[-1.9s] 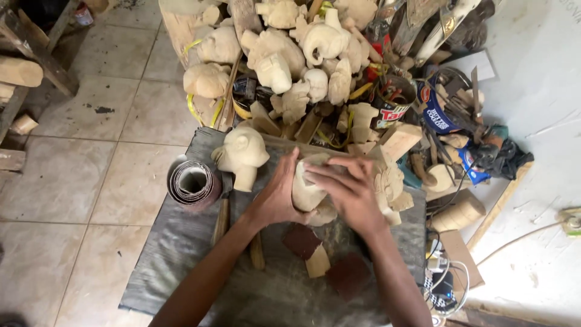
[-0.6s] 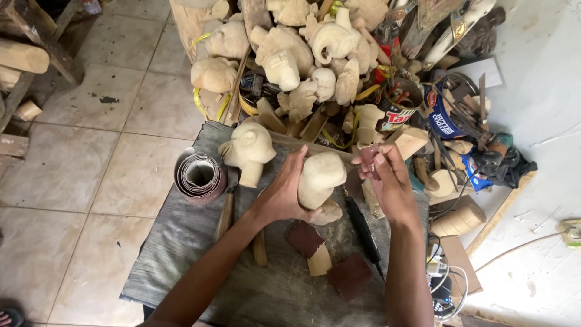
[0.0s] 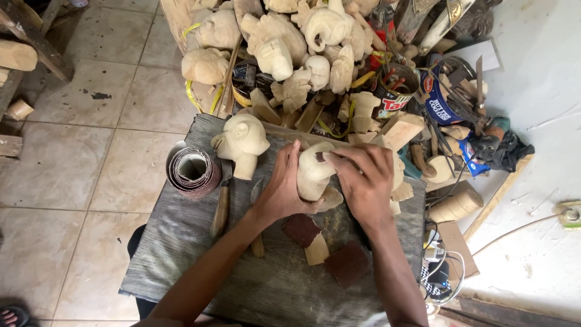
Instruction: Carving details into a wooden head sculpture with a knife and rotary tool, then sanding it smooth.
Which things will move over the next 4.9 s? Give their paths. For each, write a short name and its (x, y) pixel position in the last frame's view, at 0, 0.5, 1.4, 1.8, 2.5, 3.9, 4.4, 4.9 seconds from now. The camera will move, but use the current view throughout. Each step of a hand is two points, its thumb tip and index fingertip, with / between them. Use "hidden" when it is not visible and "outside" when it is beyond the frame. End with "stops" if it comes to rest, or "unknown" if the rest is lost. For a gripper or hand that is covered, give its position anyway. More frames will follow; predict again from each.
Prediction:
small piece of sandpaper: (324, 156) (325, 159) (326, 148) (311, 158) (319, 151) (325, 147) (310, 156) (325, 145)
right hand: (334, 160)/(329, 159) (329, 159)/(326, 161) (332, 160)/(329, 147) (327, 174)/(314, 168) (321, 186)/(311, 179) (318, 165)/(323, 153) (312, 179)/(308, 170) (327, 163)/(321, 155)

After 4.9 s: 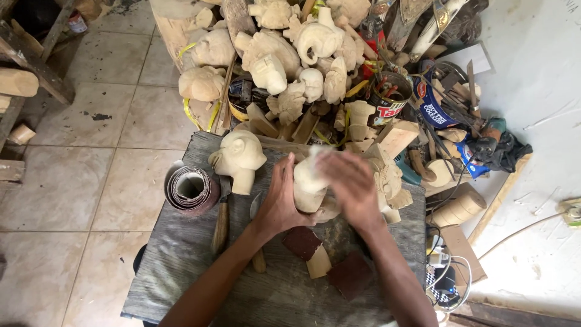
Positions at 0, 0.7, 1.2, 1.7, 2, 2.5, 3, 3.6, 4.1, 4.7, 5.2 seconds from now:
small piece of sandpaper: (318, 159) (310, 168) (307, 169) (308, 167) (321, 154) (321, 158) (320, 156) (324, 156) (327, 152) (307, 169) (304, 172)
left hand: (319, 215)/(289, 155) (320, 215)/(289, 154) (319, 216)/(290, 154) (323, 214)/(298, 160) stops
right hand: (321, 176)/(314, 169) (316, 190)/(332, 156) (319, 192)/(326, 159) (321, 171)/(314, 164) (307, 196)/(302, 184) (318, 169)/(317, 160) (323, 166)/(317, 159) (325, 168)/(317, 164) (330, 166)/(321, 160) (313, 196)/(302, 187) (311, 197)/(302, 190)

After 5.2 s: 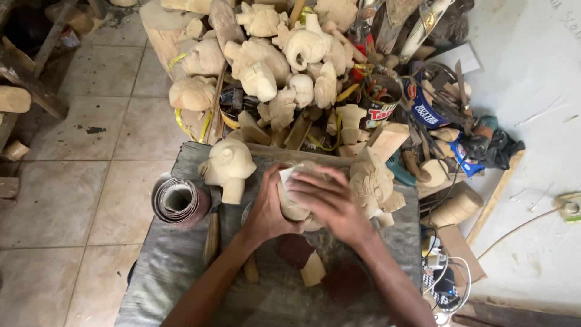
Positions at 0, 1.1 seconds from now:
right hand: (299, 204)/(290, 197) (312, 180)/(305, 176)

